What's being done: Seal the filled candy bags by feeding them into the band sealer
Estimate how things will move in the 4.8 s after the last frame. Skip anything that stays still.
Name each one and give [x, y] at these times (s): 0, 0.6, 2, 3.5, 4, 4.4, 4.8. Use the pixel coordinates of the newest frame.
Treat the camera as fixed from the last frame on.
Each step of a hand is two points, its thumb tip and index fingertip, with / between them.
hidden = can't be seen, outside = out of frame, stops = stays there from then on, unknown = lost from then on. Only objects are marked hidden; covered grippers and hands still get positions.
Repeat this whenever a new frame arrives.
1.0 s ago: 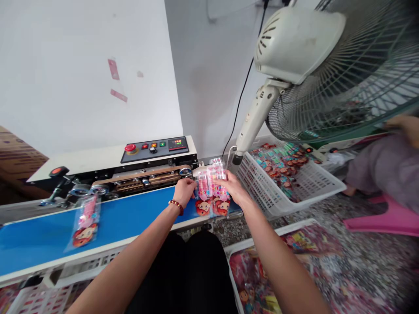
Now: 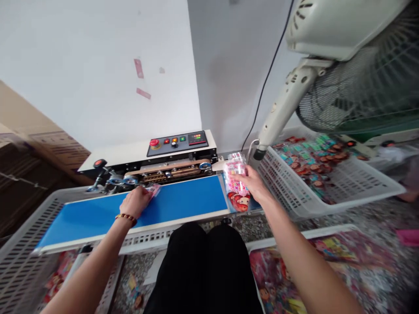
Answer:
bunch of pink cartoon candy bags: [237, 184] [237, 184] [252, 184] [257, 187] [251, 188] [241, 185] [242, 186]
pink cartoon candy bag: [150, 193] [81, 210] [222, 188] [224, 184] [203, 187] [172, 195] [172, 195]
left hand: [150, 192]/[147, 196] [80, 210]/[83, 213] [224, 180]/[220, 181] [224, 171]/[216, 175] [201, 176]/[194, 180] [211, 184]/[207, 183] [232, 181]/[229, 182]
right hand: [230, 175]/[235, 170] [230, 176]/[236, 170] [249, 177]/[255, 167] [256, 179]/[260, 171] [247, 179]/[252, 173] [236, 176]/[242, 169] [242, 184]/[246, 171]

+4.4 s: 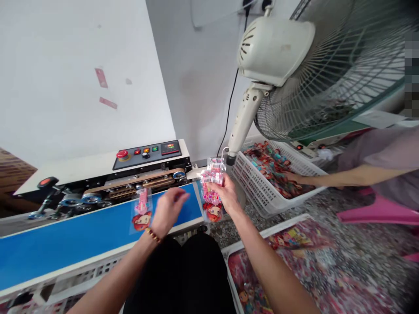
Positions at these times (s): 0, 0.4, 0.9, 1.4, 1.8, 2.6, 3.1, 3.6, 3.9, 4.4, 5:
bunch of pink cartoon candy bags: [212, 191] [213, 192] [221, 188] [224, 188] [224, 184] [227, 176] [242, 192] [303, 233] outside outside [301, 302]
pink cartoon candy bag: hidden hidden [202, 194] [199, 174] [208, 183] [208, 179] [212, 185] [222, 221] [274, 273] outside [273, 292]
left hand: [184, 194]/[180, 192] [204, 188]/[202, 190] [193, 183]/[192, 185] [198, 175]/[196, 178] [205, 179]/[203, 182] [202, 173]/[201, 174] [208, 184]/[207, 185] [226, 222]/[217, 214] [284, 267]/[262, 250] [299, 307]/[279, 281] [281, 288]/[261, 261]
right hand: [207, 183]/[213, 176] [213, 190]/[217, 178] [220, 183]/[223, 175] [223, 181]/[227, 172] [223, 180]/[226, 170] [224, 173]/[227, 162] [244, 186]/[249, 175] [310, 239]/[311, 216] outside/[362, 298] outside/[303, 313] [307, 297]/[310, 292]

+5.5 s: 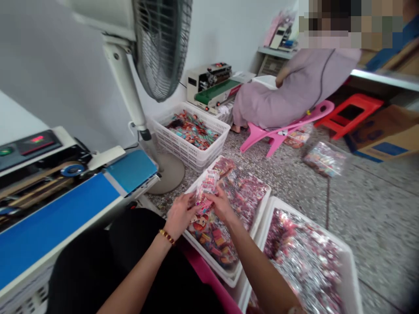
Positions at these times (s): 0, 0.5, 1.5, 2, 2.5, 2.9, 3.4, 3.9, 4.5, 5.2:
bunch of pink cartoon candy bags: [207, 194] [141, 166] [120, 164] [114, 168] [121, 165] [123, 167] [128, 165] [131, 162] [122, 166] [132, 161]
pink cartoon candy bag: [196, 215] [131, 178] [94, 178] [92, 183] [105, 180] [110, 178] [114, 177] [107, 176] [71, 211] hidden
left hand: [197, 206]/[194, 197] [130, 175]/[132, 177] [91, 170]/[93, 181] [97, 172]/[103, 180] [101, 172]/[110, 176] [103, 171]/[113, 176] [107, 168]/[107, 175] [100, 171]/[98, 177] [59, 203]/[60, 210] [94, 175]/[90, 181]
right hand: [204, 194]/[206, 187] [134, 167]/[138, 156] [109, 160]/[119, 150] [102, 164]/[113, 157] [109, 168]/[119, 159] [110, 167]/[120, 156] [115, 162]/[122, 154] [121, 157]/[127, 151] [107, 159]/[119, 155] [122, 154]/[130, 149]

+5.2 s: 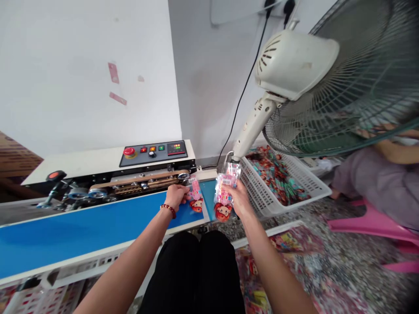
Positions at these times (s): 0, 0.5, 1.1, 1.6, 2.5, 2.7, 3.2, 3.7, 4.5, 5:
bunch of pink cartoon candy bags: [225, 194] [212, 194] [214, 193] [223, 193] [223, 197] [231, 189] [225, 198] [212, 194] [222, 192] [225, 193]
pink cartoon candy bag: [195, 194] [150, 201] [150, 201] hidden hidden hidden hidden hidden hidden hidden
pink cartoon candy bag: hidden hidden hidden [204, 195] [200, 201] [206, 198] [196, 195] [155, 206] [155, 206] hidden
pink cartoon candy bag: hidden hidden hidden hidden hidden hidden hidden hidden [206, 194] [197, 196]
left hand: [193, 187]/[189, 191] [170, 194]/[167, 193] [202, 188]/[201, 191] [201, 187]/[198, 188] [203, 188]/[200, 190] [205, 186]/[201, 188] [192, 186]/[190, 187] [181, 192]/[178, 193] [203, 186]/[203, 186] [194, 184]/[191, 187]
right hand: [222, 185]/[226, 180] [208, 185]/[212, 180] [212, 188]/[214, 180] [222, 185]/[224, 179] [216, 190]/[217, 186] [226, 182]/[228, 175] [221, 189]/[223, 182] [208, 184]/[211, 179] [219, 183]/[222, 178] [222, 185]/[225, 180]

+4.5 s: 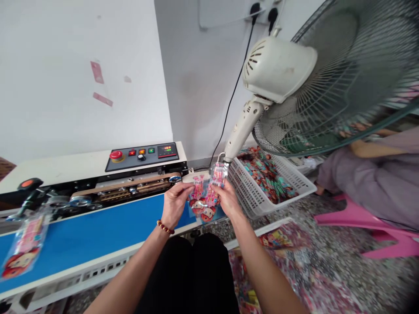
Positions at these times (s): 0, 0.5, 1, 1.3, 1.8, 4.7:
bunch of pink cartoon candy bags: [214, 194] [217, 194] [209, 196] [204, 196] [217, 188] hidden
pink cartoon candy bag: [198, 196] [189, 199] [149, 209] [111, 221] [111, 221] hidden
left hand: [195, 188]/[195, 188] [187, 186]/[184, 190] [143, 197]/[138, 197] [192, 195]/[191, 197] [191, 184]/[187, 190] [196, 261]/[204, 245]
right hand: [211, 185]/[214, 180] [215, 186]/[218, 181] [205, 187]/[209, 183] [198, 188]/[201, 184] [213, 187]/[214, 183] [296, 277]/[298, 282]

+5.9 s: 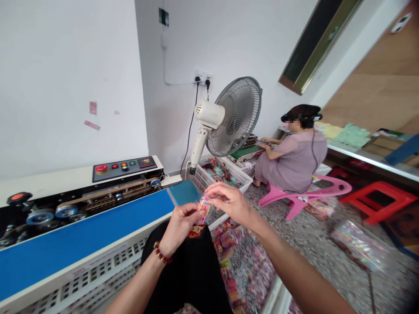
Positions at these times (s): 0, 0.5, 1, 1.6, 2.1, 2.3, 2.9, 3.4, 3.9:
pink cartoon candy bag: [200, 216] [194, 214] [185, 207] [186, 204] [187, 209] [187, 207] [187, 207] [181, 210] [185, 211]
left hand: [207, 211]/[207, 213] [200, 207]/[199, 212] [190, 200]/[189, 205] [188, 202]/[189, 209] [189, 204]/[191, 210] [191, 209]/[192, 203] [191, 209]/[189, 208] [187, 206]/[182, 209] [189, 207]/[184, 211]
right hand: [208, 201]/[207, 201] [200, 197]/[196, 196] [191, 190]/[190, 192] [192, 194]/[191, 196] [195, 193]/[193, 198] [193, 189]/[191, 193] [194, 184]/[195, 186] [206, 178]/[209, 179] [214, 182]/[215, 185]

